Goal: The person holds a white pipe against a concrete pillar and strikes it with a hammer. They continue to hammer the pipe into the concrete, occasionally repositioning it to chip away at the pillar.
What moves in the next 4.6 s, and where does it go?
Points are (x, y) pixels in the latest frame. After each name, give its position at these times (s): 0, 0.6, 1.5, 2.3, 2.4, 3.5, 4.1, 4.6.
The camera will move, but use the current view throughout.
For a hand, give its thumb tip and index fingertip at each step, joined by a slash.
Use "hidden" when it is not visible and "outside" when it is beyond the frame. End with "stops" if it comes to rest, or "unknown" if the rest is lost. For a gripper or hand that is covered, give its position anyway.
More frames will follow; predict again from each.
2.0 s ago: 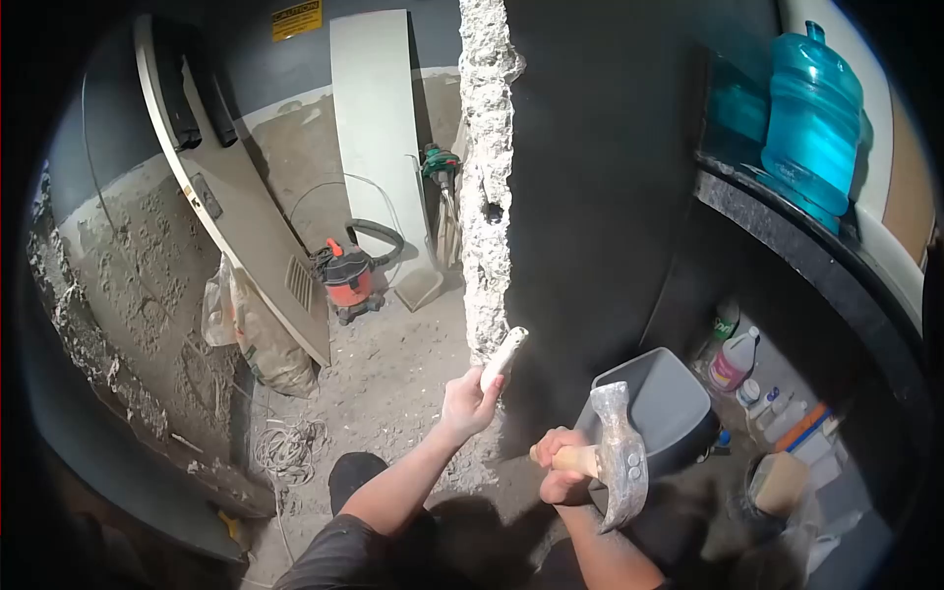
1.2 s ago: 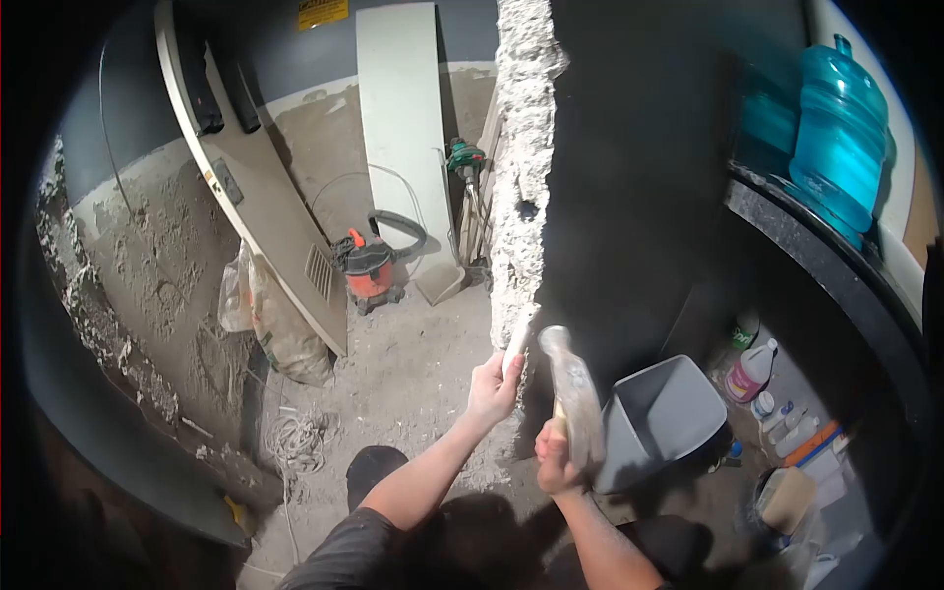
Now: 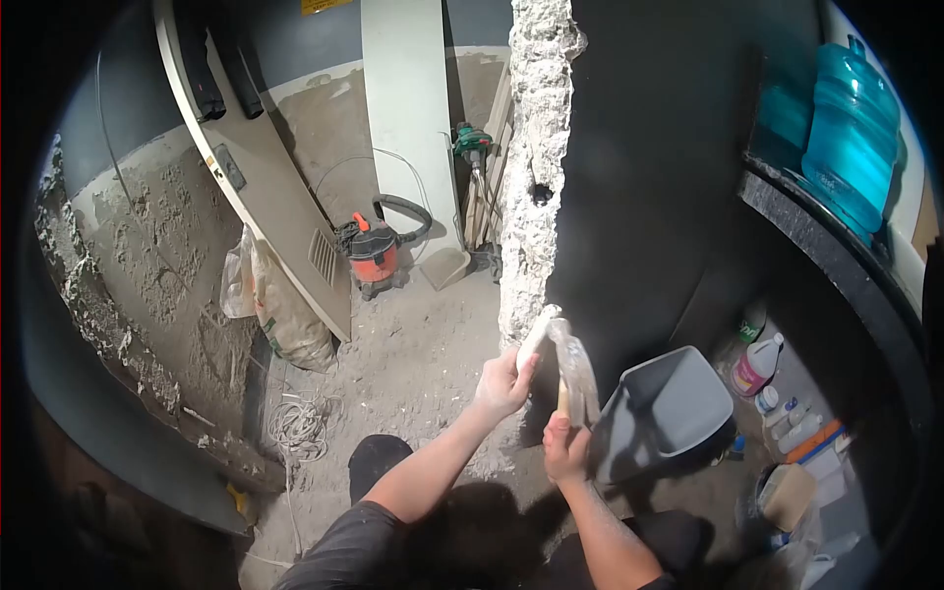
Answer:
claw hammer with wooden handle: (571, 386) (620, 449) (612, 397) (582, 384) (609, 430) (593, 417) (615, 403) (594, 385)
left hand: (535, 355)/(528, 363) (535, 355)/(527, 365) (525, 351)/(519, 359) (526, 348)/(520, 359) (526, 348)/(521, 359) (517, 349)/(511, 364) (543, 350)/(531, 360) (550, 350)/(542, 356)
right hand: (553, 418)/(552, 434) (590, 448)/(567, 443) (599, 425)/(573, 417) (571, 412)/(555, 417) (586, 450)/(566, 421) (568, 450)/(562, 440) (602, 434)/(576, 425) (581, 417)/(561, 418)

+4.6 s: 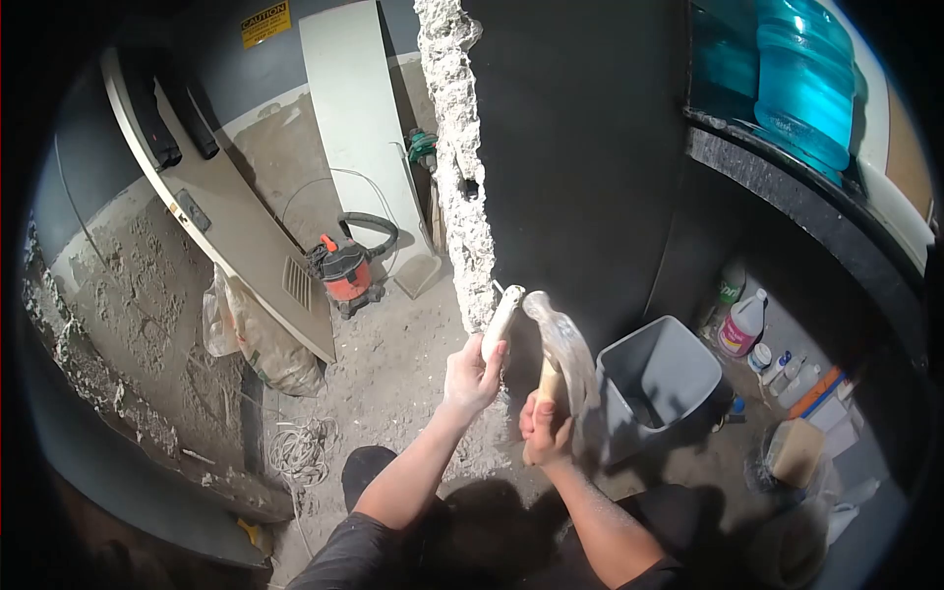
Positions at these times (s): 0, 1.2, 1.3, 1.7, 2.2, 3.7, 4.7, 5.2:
white pipe with a nail through its tip: (499, 323) (495, 313) (494, 313) (480, 308) (498, 307) (457, 305) (425, 331) (489, 354)
claw hammer with wooden handle: (555, 372) (544, 368) (556, 371) (542, 372) (602, 385) (495, 357) (546, 387) (587, 426)
left hand: (502, 343)/(497, 349) (498, 333)/(494, 347) (498, 334)/(494, 348) (484, 326)/(479, 343) (499, 328)/(498, 331) (458, 306)/(463, 324) (421, 348)/(437, 345) (491, 370)/(483, 364)
right hand: (543, 406)/(529, 409) (525, 400)/(519, 417) (536, 404)/(528, 416) (532, 402)/(518, 422) (576, 422)/(547, 406) (484, 387)/(501, 389) (530, 427)/(538, 423) (545, 423)/(550, 443)

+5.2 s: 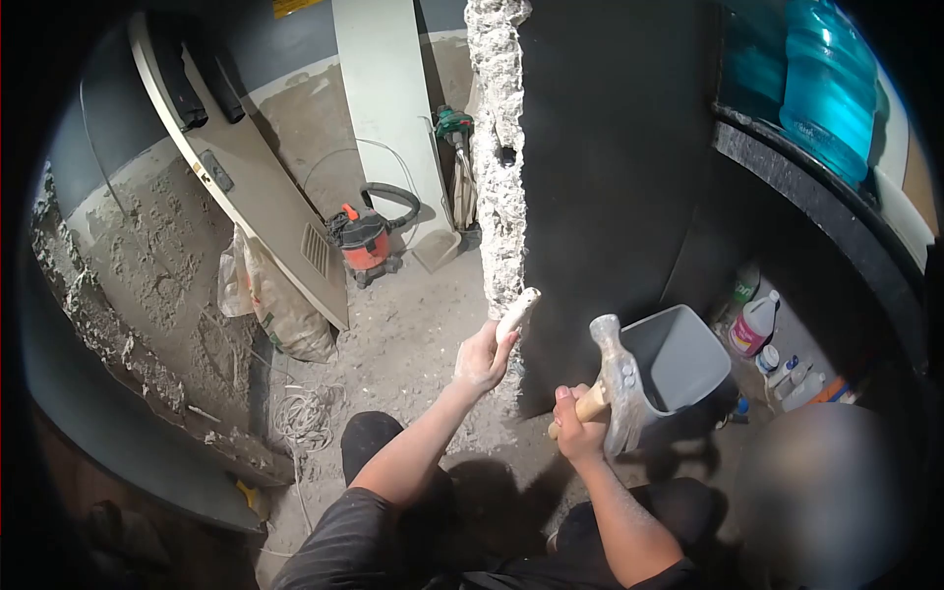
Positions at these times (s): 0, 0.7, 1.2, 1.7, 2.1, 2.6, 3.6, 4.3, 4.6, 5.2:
claw hammer with wooden handle: (603, 395) (589, 420) (588, 429) (539, 359) (558, 366) (569, 373) (556, 366) (548, 366) (552, 360) (586, 384)
right hand: (563, 390)/(566, 410) (545, 394)/(540, 396) (548, 389)/(546, 393) (537, 391)/(537, 393) (539, 379)/(539, 371) (547, 384)/(549, 380) (541, 380)/(541, 381) (535, 388)/(537, 384) (540, 379)/(544, 392) (548, 381)/(553, 392)

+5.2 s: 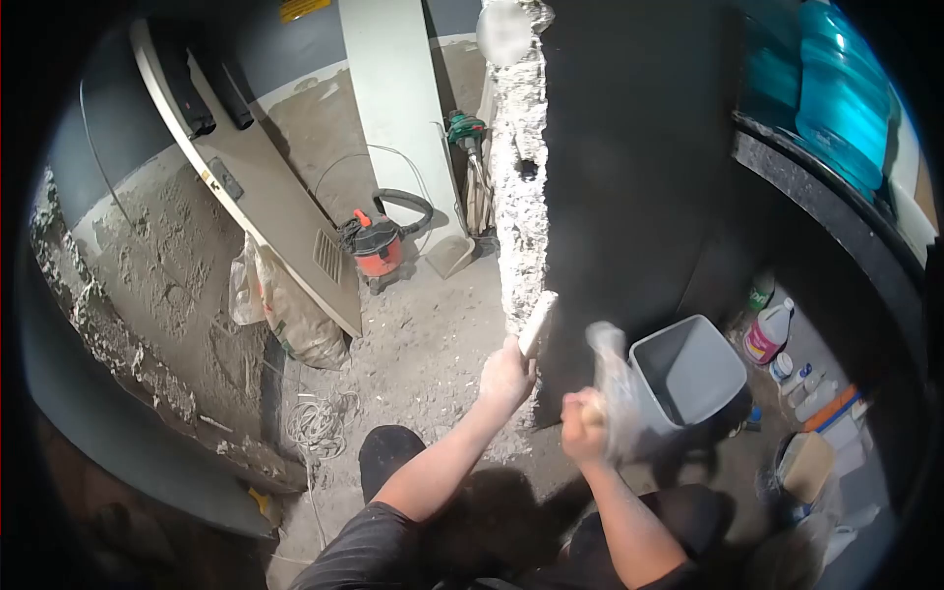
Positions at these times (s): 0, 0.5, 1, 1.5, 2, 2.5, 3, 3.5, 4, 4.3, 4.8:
white pipe with a nail through its tip: (535, 324) (529, 324) (526, 326) (527, 329) (529, 326) (528, 324) (525, 325) (516, 322) (508, 333) (541, 350) (535, 339)
claw hammer with wooden handle: (606, 401) (569, 376) (582, 426) (557, 370) (569, 375) (577, 369) (566, 370) (560, 372) (612, 399) (602, 385) (608, 394)
left hand: (532, 358)/(518, 349) (530, 354)/(515, 344) (522, 355)/(507, 346) (526, 352)/(512, 343) (525, 354)/(511, 346) (523, 357)/(508, 347) (517, 348)/(504, 341) (509, 341)/(506, 338) (513, 348)/(516, 339) (541, 368)/(526, 360) (538, 354)/(523, 361)
right hand: (568, 398)/(572, 410) (555, 398)/(558, 403) (550, 403)/(555, 407) (547, 400)/(549, 399) (551, 393)/(555, 400) (551, 390)/(555, 398) (545, 390)/(555, 400) (545, 405)/(554, 409) (577, 403)/(582, 416) (576, 400)/(580, 411) (571, 407)/(574, 405)

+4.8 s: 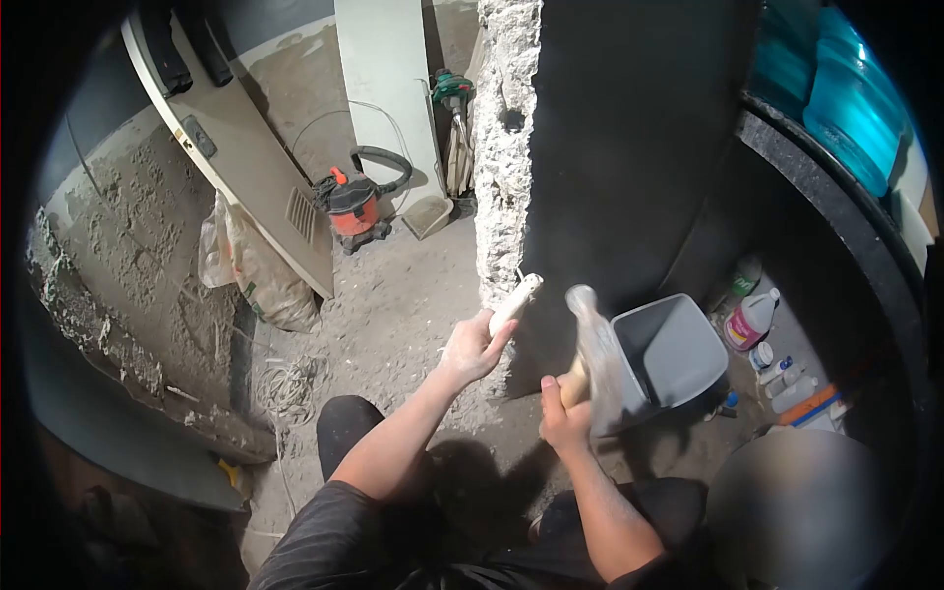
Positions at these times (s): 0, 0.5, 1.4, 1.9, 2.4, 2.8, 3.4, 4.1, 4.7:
white pipe with a nail through its tip: (510, 307) (504, 305) (514, 309) (510, 307) (508, 307) (509, 302) (520, 308) (512, 308) (520, 330)
claw hammer with wooden handle: (587, 372) (579, 407) (573, 389) (578, 420) (536, 353) (547, 347) (610, 341) (585, 390) (571, 371)
left hand: (513, 324)/(496, 330) (508, 328)/(492, 327) (507, 337)/(494, 330) (503, 335)/(504, 326) (508, 334)/(503, 336) (506, 333)/(504, 332) (515, 336)/(507, 329) (511, 330)/(504, 326) (520, 356)/(510, 356)
right hand: (546, 383)/(550, 380) (538, 384)/(540, 398) (538, 383)/(541, 395) (534, 388)/(540, 407) (521, 386)/(527, 388) (533, 380)/(541, 389) (587, 389)/(575, 391) (542, 412)/(548, 397) (553, 408)/(546, 405)

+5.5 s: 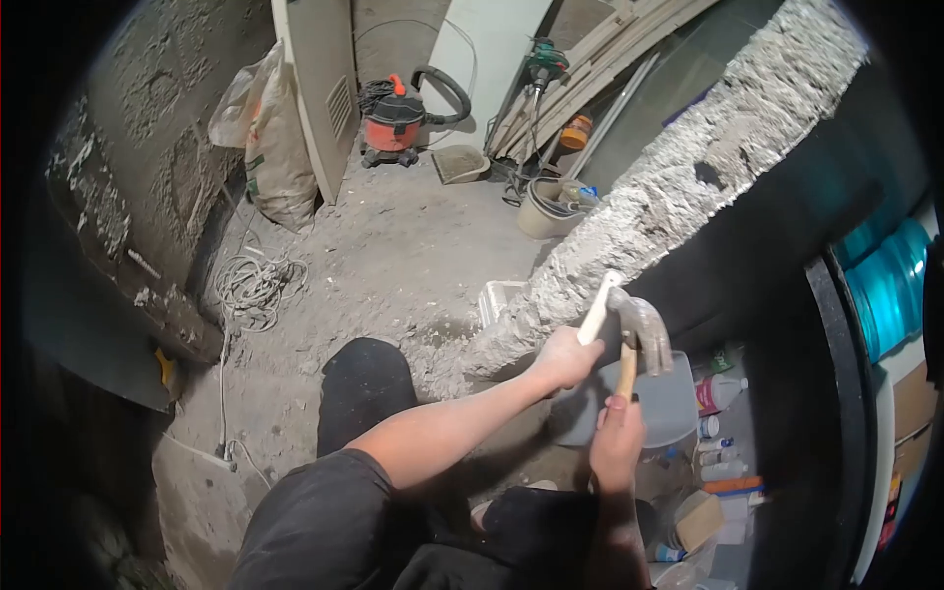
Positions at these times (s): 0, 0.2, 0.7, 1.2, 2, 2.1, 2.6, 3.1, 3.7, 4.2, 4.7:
white pipe with a nail through its tip: (596, 313) (605, 312) (601, 317) (600, 319) (617, 347) (627, 375) (603, 334) (601, 309) (595, 313) (579, 309) (589, 314)
claw hammer with wooden handle: (628, 364) (669, 367) (673, 389) (680, 415) (667, 403) (664, 427) (656, 425) (629, 412) (661, 434) (654, 436) (636, 419)
left hand: (604, 343)/(585, 364) (609, 342)/(594, 357) (603, 344)/(590, 352) (603, 343)/(591, 351) (602, 367)/(591, 363) (614, 381)/(601, 376) (590, 353)/(580, 348) (596, 333)/(584, 323) (589, 339)/(580, 331) (578, 335)/(570, 328) (583, 341)/(575, 333)
right hand: (615, 401)/(609, 402) (655, 401)/(630, 402) (641, 417)/(620, 412) (649, 439)/(629, 420) (640, 420)/(622, 413) (642, 444)/(626, 420) (647, 446)/(610, 443) (620, 437)/(589, 437) (644, 454)/(612, 418) (637, 453)/(608, 418) (619, 442)/(588, 422)

